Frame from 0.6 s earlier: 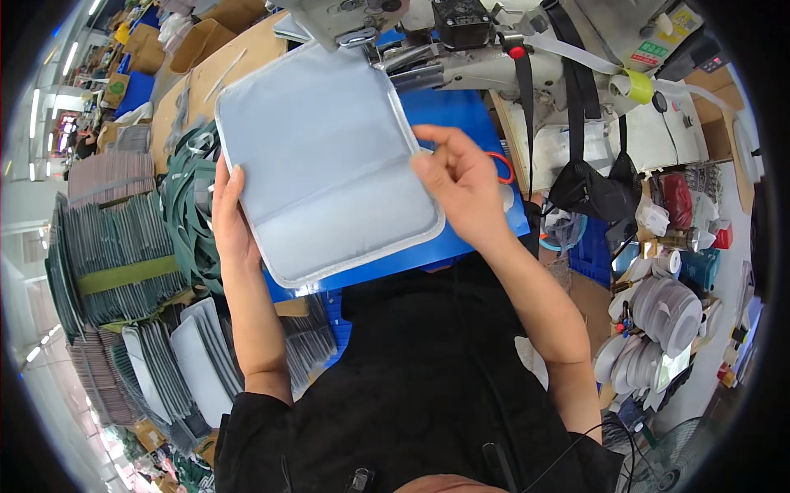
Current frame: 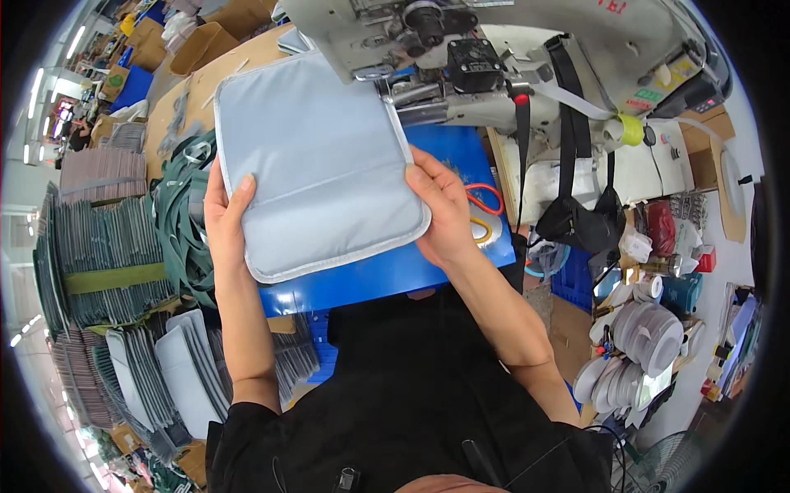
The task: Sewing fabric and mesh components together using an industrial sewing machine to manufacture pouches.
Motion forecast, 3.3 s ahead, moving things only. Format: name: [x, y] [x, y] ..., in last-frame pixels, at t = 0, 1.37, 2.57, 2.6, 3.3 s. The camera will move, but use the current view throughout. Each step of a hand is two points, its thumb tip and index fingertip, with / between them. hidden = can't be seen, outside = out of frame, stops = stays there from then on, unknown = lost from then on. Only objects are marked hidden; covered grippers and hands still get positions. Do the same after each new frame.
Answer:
light gray fabric pouch: [321, 166] [295, 177] [307, 61] [327, 44] hidden
scissors with red and yellow handles: [475, 203] [475, 203] [464, 224] [468, 225] [429, 194]
left hand: [250, 177]/[237, 145] [250, 208]/[241, 188] [284, 80]/[273, 77] [288, 63]/[279, 63] [361, 230]/[362, 213]
right hand: [412, 168]/[389, 145] [503, 219]/[495, 188] [450, 237]/[468, 209] [456, 240]/[475, 210] [639, 393]/[633, 404]

